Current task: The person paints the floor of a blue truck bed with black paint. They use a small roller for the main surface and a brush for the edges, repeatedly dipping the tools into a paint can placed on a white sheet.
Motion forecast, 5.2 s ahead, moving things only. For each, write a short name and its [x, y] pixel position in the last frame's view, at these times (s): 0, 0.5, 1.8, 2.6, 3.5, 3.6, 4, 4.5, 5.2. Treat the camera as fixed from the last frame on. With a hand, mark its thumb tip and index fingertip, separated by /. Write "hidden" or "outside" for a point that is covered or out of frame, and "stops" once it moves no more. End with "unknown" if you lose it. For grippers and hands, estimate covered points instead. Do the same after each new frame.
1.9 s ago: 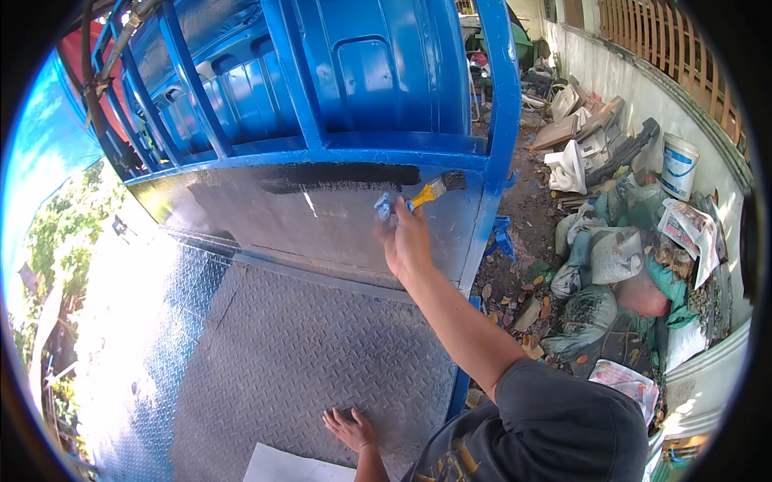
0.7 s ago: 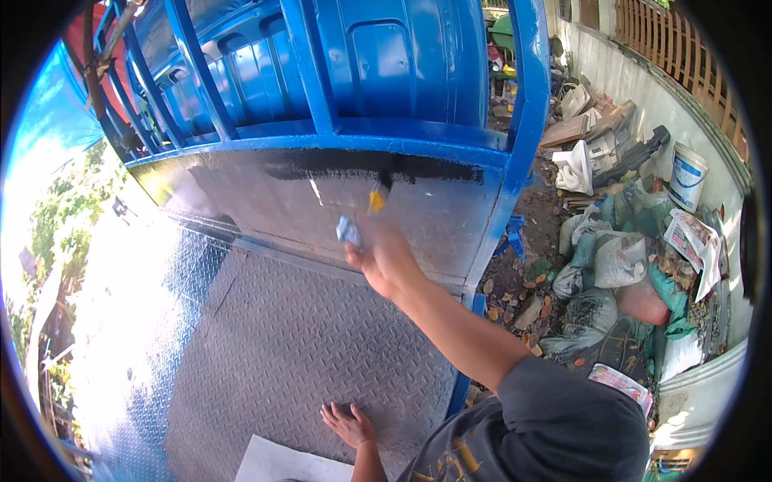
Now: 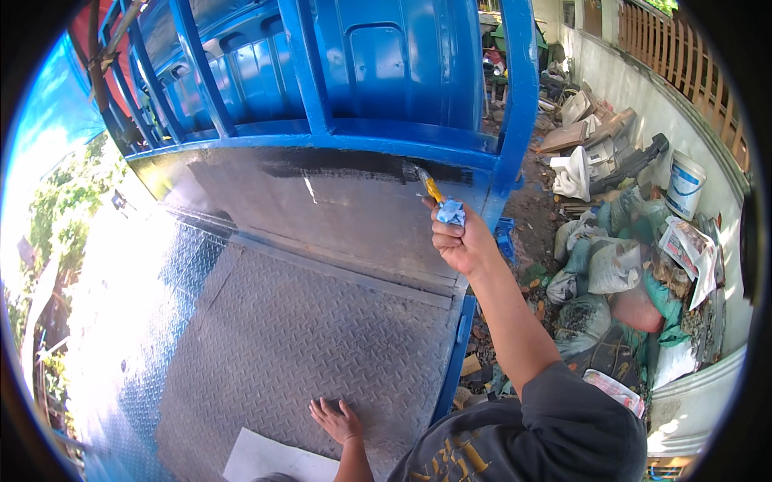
yellow-handled paintbrush with blue rag: [434, 192] [460, 193] [443, 209] [422, 189] [362, 179] [355, 178] [320, 174] [273, 173] [230, 175]
left hand: [341, 404]/[321, 400] [341, 404]/[320, 400] [339, 403]/[319, 400] [340, 403]/[319, 400] [343, 405]/[321, 401] [343, 405]/[322, 401] [345, 406]/[323, 403] [349, 408]/[327, 404] [356, 407]/[331, 404]
right hand: [447, 201]/[427, 202] [473, 201]/[453, 202] [419, 215]/[415, 215] [400, 188]/[397, 193] [339, 179]/[338, 183] [331, 179]/[331, 183] [295, 178]/[296, 179] [252, 181]/[255, 182] [213, 184]/[216, 187]

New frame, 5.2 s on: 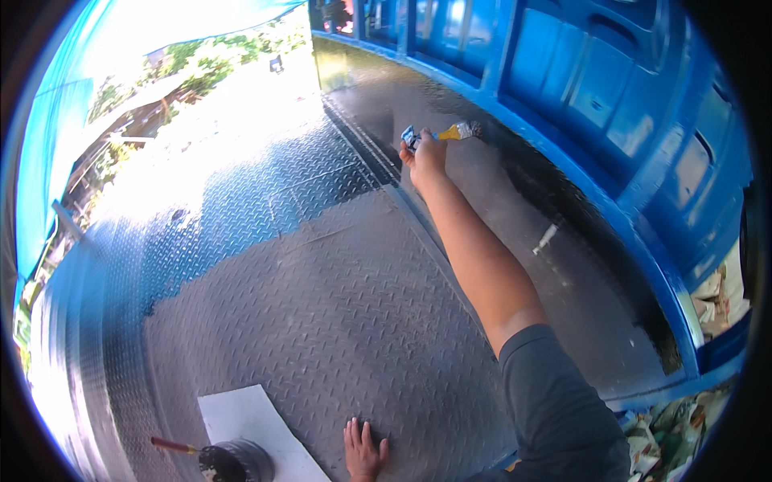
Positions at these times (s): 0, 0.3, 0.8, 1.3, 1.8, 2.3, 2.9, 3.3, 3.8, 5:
yellow-handled paintbrush with blue rag: [450, 134] [394, 104] [401, 83] [448, 116] [426, 126] [450, 119] [530, 194] [593, 337] [630, 377] [474, 407]
left hand: [386, 442]/[366, 425] [389, 446]/[367, 429] [392, 448]/[368, 429] [389, 443]/[367, 425] [390, 439]/[369, 422] [388, 440]/[367, 422] [386, 437]/[365, 419] [386, 434]/[366, 415] [380, 430]/[361, 412] [372, 429]/[354, 410]
right hand: [423, 127]/[423, 132] [387, 111]/[385, 115] [398, 86]/[393, 86] [446, 120]/[439, 122] [426, 132]/[420, 137] [448, 127]/[443, 124] [531, 204]/[529, 207] [588, 351]/[578, 352] [614, 372]/[608, 370] [459, 423]/[459, 421]

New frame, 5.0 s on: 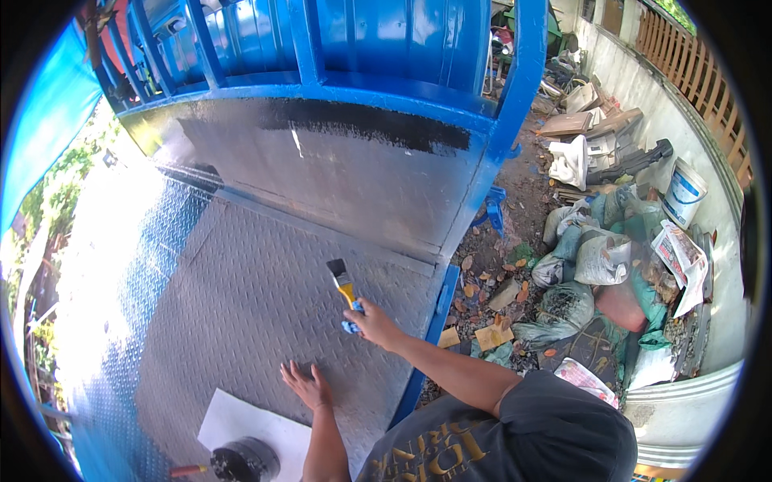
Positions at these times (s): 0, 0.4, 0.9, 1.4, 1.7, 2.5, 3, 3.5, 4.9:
yellow-handled paintbrush with blue rag: [346, 292] [380, 305] [321, 347] [233, 389] [236, 399] [227, 409] stops
small paint roller with red handle: [201, 469] [201, 469] [201, 469] [201, 469] [201, 469] [206, 468] [217, 476] [232, 466] [295, 452]
left hand: [313, 368]/[290, 363] [379, 395]/[358, 381] [357, 460]/[346, 452] [349, 456]/[342, 446] [346, 455]/[340, 445] [294, 461]/[302, 447] [293, 456]/[293, 444] [294, 454]/[290, 445] [366, 471]/[362, 463]
right hand: [343, 311]/[350, 312] [381, 327]/[383, 325] [330, 366]/[329, 355] [245, 397]/[241, 386] [249, 407]/[245, 395] [206, 480]/[198, 469] outside/[212, 476] [242, 476]/[234, 464] [312, 458]/[307, 457]

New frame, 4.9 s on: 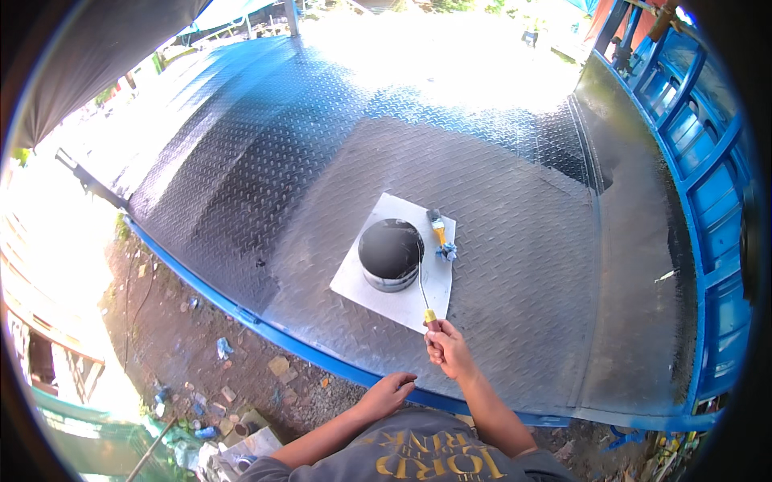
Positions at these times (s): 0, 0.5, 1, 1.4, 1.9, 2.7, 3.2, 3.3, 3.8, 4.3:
small paint roller with red handle: [429, 315] [416, 312] [432, 309] [595, 324] [651, 362] [658, 217] [639, 149] [640, 150] [674, 253] [665, 365]
left hand: [413, 385]/[415, 377] [404, 399]/[404, 390] [414, 399]/[413, 389] [473, 357]/[475, 349] [511, 272]/[507, 260] [517, 280]/[511, 258] [513, 287]/[509, 266] [513, 286]/[509, 264] [516, 280]/[512, 259] [515, 277]/[513, 257]
right hand: [432, 335]/[425, 327] [430, 325]/[410, 329] [442, 321]/[424, 324] [590, 342]/[588, 335] [642, 373]/[653, 366] [659, 225]/[660, 216] [638, 147]/[639, 158] [639, 148]/[640, 158] [673, 264]/[676, 260] [660, 378]/[669, 366]

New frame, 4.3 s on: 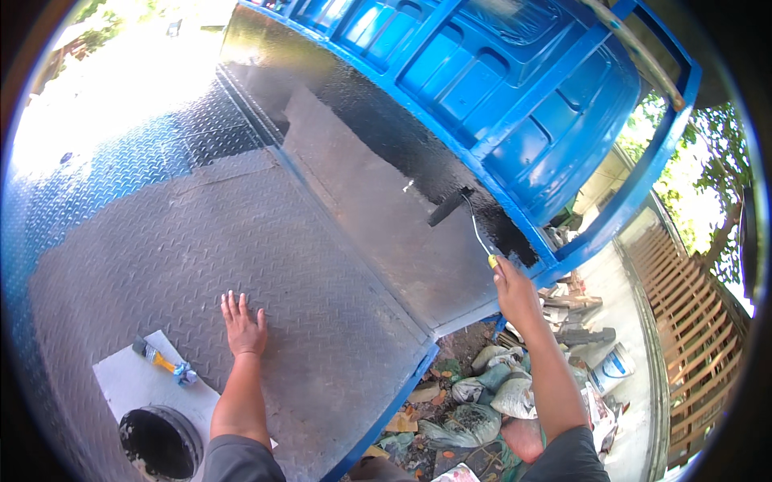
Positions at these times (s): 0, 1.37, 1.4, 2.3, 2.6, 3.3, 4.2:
small paint roller with red handle: [491, 258] [367, 98] [364, 95] [326, 71] [356, 87] [445, 172] [527, 274]
right hand: [500, 276]/[499, 258] [374, 107]/[369, 101] [369, 104]/[365, 99] [329, 73]/[329, 79] [360, 92]/[358, 95] [450, 186]/[449, 175] [532, 295]/[530, 277]

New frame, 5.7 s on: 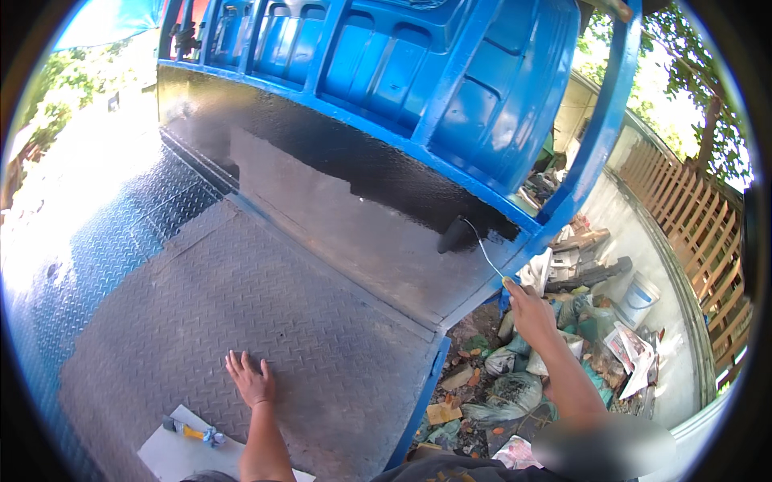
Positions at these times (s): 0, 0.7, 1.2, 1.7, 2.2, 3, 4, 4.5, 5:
small paint roller with red handle: [504, 280] [283, 157] [239, 133] [366, 200] [461, 285] [267, 171] [357, 227] [445, 298] [341, 230]
right hand: [514, 301]/[508, 283] [289, 164]/[289, 163] [240, 137]/[245, 141] [376, 214]/[369, 200] [470, 302]/[465, 283] [270, 177]/[272, 174] [366, 242]/[361, 226] [450, 316]/[445, 296] [352, 245]/[345, 231]

